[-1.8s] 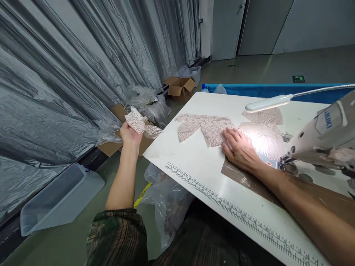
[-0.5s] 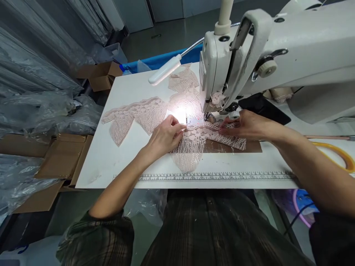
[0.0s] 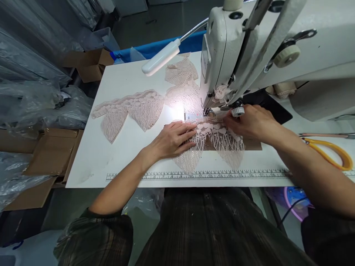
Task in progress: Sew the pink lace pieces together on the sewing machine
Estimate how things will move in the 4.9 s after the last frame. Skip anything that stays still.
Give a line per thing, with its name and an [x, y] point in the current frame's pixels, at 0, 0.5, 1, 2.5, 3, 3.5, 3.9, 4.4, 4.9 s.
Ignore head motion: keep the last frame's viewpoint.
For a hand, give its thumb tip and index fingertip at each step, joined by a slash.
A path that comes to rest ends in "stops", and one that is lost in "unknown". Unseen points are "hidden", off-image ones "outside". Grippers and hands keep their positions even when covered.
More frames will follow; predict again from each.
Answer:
pink lace piece: [210, 142] [210, 140] [192, 146] [189, 144] [188, 144] [187, 144] [187, 143] [187, 145] [189, 146]
left hand: [195, 146]/[198, 135] [201, 152]/[197, 128] [189, 137]/[183, 119] [185, 137]/[178, 121] [184, 136]/[177, 120] [185, 137]/[178, 121] [184, 137]/[178, 121] [185, 136]/[179, 121] [193, 134]/[195, 132]
right hand: [225, 120]/[231, 123] [219, 127]/[219, 124] [206, 125]/[204, 121] [206, 135]/[199, 124] [206, 135]/[199, 124] [218, 128]/[208, 123] [216, 129]/[204, 125] [212, 144]/[199, 143] [211, 144]/[199, 143]

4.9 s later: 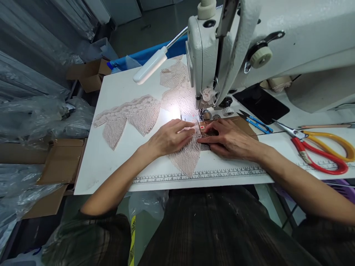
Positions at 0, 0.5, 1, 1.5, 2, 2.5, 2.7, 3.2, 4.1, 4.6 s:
pink lace piece: [187, 148] [188, 145] [190, 144] [191, 144] [191, 144] [192, 138] [193, 137] [191, 131] [188, 125] [187, 125]
left hand: [189, 136]/[192, 133] [196, 135]/[199, 127] [197, 130]/[200, 123] [196, 130]/[201, 123] [199, 131]/[200, 129] [199, 133]/[200, 126] [199, 131]/[201, 122] [194, 117]/[193, 109] [193, 145]/[191, 145] [196, 139]/[196, 137]
right hand: [209, 144]/[196, 143] [209, 141]/[198, 138] [210, 137]/[200, 135] [211, 136]/[200, 133] [210, 137]/[200, 133] [209, 133]/[200, 128] [208, 132]/[201, 128] [207, 133]/[199, 126] [214, 130]/[205, 126] [204, 140]/[203, 138]

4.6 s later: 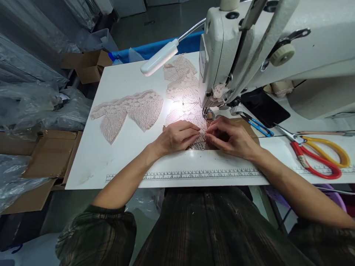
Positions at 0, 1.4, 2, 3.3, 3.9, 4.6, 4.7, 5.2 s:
pink lace piece: [190, 123] [191, 121] [190, 122] [186, 120] [187, 115] [187, 114] stops
right hand: [208, 139]/[205, 137] [210, 144]/[200, 143] [216, 129]/[207, 127] [214, 133]/[205, 129] [221, 124]/[211, 122] [216, 131]/[205, 127] [216, 132]/[205, 128] [215, 133]/[204, 130]

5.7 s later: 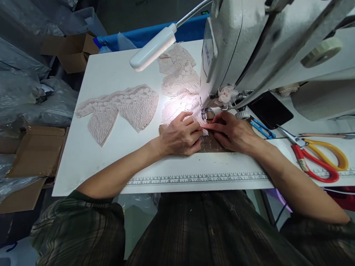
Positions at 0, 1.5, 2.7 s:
left hand: [201, 139]/[201, 136] [201, 137]/[200, 122] [199, 129]/[202, 115]
right hand: [214, 132]/[204, 126] [212, 131]/[205, 125] [218, 125]/[214, 121]

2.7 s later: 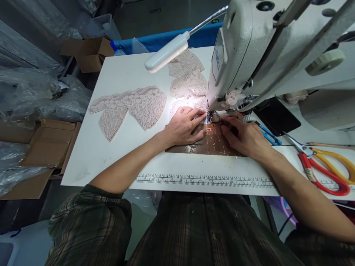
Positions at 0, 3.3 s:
pink lace piece: [190, 106] [181, 115]
left hand: [203, 131]/[208, 118] [169, 108]/[172, 101]

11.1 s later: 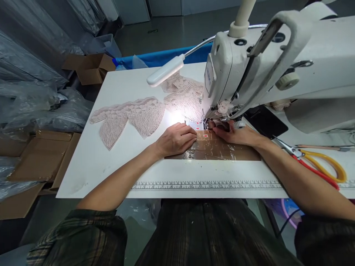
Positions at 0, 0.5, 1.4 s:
right hand: [211, 130]/[213, 130] [208, 129]/[212, 125] [210, 131]/[220, 133]

